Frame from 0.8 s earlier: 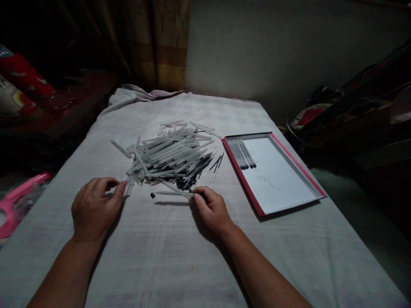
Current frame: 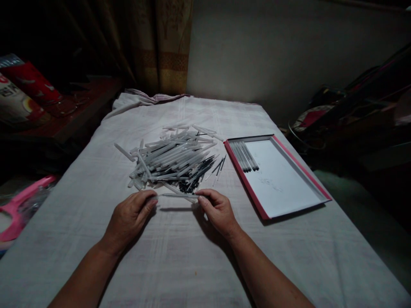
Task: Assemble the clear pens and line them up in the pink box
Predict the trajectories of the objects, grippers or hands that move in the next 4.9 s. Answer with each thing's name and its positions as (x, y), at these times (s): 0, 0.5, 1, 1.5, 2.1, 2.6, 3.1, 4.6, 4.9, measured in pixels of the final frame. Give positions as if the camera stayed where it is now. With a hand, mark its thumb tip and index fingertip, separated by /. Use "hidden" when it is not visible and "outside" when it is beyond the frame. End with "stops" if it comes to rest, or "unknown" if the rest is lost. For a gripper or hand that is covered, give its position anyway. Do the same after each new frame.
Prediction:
clear pen with black tip: (178, 196) (177, 200) (180, 205) (192, 204) (200, 182) (254, 151) (249, 155) (252, 157) (252, 157)
left hand: (154, 201)/(154, 197) (159, 202)/(158, 199) (168, 207)/(173, 204) (181, 206)/(185, 207) (173, 193)/(176, 182) (179, 198)/(182, 192) (180, 199)/(183, 193) (153, 186)/(156, 183) (151, 182)/(153, 172)
right hand: (199, 198)/(193, 195) (197, 200)/(192, 199) (194, 208)/(188, 206) (201, 209)/(195, 214) (220, 193)/(210, 191) (258, 155)/(255, 151) (252, 158)/(248, 153) (232, 168)/(223, 164) (203, 189)/(195, 182)

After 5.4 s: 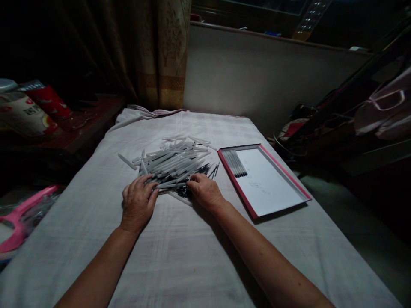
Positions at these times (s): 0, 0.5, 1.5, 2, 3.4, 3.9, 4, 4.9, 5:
clear pen barrel: (161, 185) (161, 186) (157, 193) (163, 194) (179, 205) (168, 205) (167, 202) (179, 194) (180, 198)
thin black ink refill: hidden hidden (202, 186) (192, 190) (192, 200) hidden hidden hidden hidden
small black pen tip: hidden hidden hidden hidden hidden hidden (194, 195) (203, 188) (205, 188)
left hand: (156, 189)/(157, 186) (156, 188)/(157, 186) (145, 196)/(142, 194) (150, 198)/(148, 196) (170, 212)/(170, 211) (169, 209)/(170, 206) (167, 207)/(168, 203) (181, 197)/(184, 192) (181, 200)/(186, 194)
right hand: (189, 187)/(187, 187) (189, 188)/(186, 189) (218, 180)/(220, 180) (206, 184)/(206, 185) (203, 196)/(196, 193) (197, 199)/(190, 196) (196, 200)/(190, 196) (205, 190)/(203, 189) (207, 191)/(204, 188)

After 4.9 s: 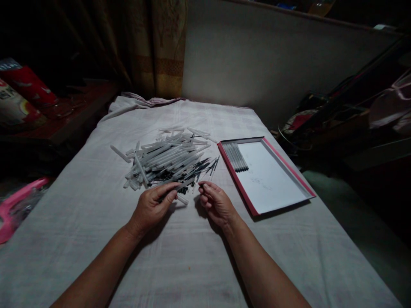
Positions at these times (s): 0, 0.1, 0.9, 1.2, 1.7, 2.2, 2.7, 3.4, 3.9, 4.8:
clear pen barrel: (175, 189) (175, 193) (182, 194) stops
small black pen tip: (200, 184) (203, 183) (199, 187) (199, 187) (199, 188) (198, 194) stops
left hand: (176, 193)/(180, 187) (177, 195)/(182, 189) (179, 200)/(185, 194) stops
right hand: (202, 186)/(200, 184) (204, 187)/(202, 183) (199, 189)/(198, 187) (198, 189)/(198, 187) (197, 190)/(196, 187) (198, 192)/(198, 202) (199, 195)/(197, 195) (199, 194)/(197, 195) (198, 196)/(196, 191) (200, 194)/(197, 195)

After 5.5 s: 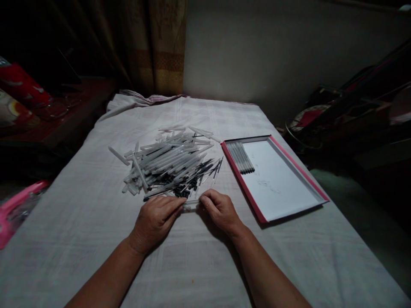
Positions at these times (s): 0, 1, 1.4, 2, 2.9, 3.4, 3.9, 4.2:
clear pen barrel: (186, 202) (188, 205) (189, 190) (185, 192) (185, 201) (186, 199) (257, 149) (251, 153)
left hand: (181, 208)/(187, 200) (128, 182)/(134, 174) (129, 184)/(134, 178) (158, 198)/(162, 190) (169, 207)/(172, 202) (168, 202)/(170, 191) (164, 198)/(162, 207) (164, 199)/(165, 205)
right hand: (201, 198)/(199, 205) (202, 197)/(202, 201) (206, 192)/(204, 188) (206, 192)/(203, 189) (200, 203)/(194, 205) (203, 199)/(195, 201) (265, 153)/(262, 150) (254, 158)/(251, 155)

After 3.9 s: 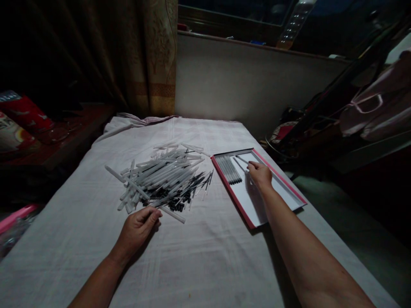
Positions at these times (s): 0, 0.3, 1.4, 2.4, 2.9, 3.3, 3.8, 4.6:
clear pen barrel: (243, 161) (238, 165) (235, 171) stops
clear pen barrel: (171, 214) (171, 214) (171, 217) (155, 210) (157, 209) stops
thin black ink refill: hidden hidden hidden hidden hidden (192, 184) (194, 187) (177, 194)
left hand: (161, 212)/(158, 221) (161, 212)/(161, 219) (148, 207)/(149, 218) (149, 208)/(152, 201) (157, 212)/(159, 205) stops
right hand: (250, 165)/(248, 162) (241, 169)/(239, 167) (185, 216)/(188, 217) (190, 205)/(185, 203) (180, 202)/(179, 202) (204, 183)/(205, 176) (210, 180)/(215, 176) (187, 197)/(180, 193)

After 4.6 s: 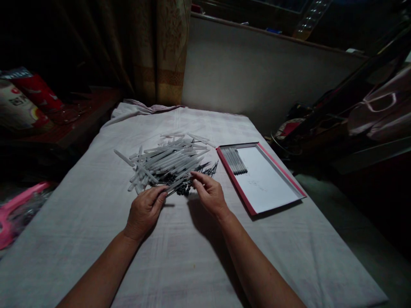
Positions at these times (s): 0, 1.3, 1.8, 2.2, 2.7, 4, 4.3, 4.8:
clear pen barrel: (171, 189) (174, 195) (177, 195) stops
small black pen tip: hidden (195, 186) (196, 186) (195, 188) (193, 189) (192, 195) stops
left hand: (165, 194)/(168, 188) (173, 201)/(175, 195) stops
right hand: (193, 182)/(187, 178) (196, 188)/(194, 187) (199, 187)/(194, 188) (196, 189)/(194, 188) (193, 191)/(192, 190) (193, 196)/(192, 198) (194, 195)/(193, 199) (194, 197)/(192, 195)

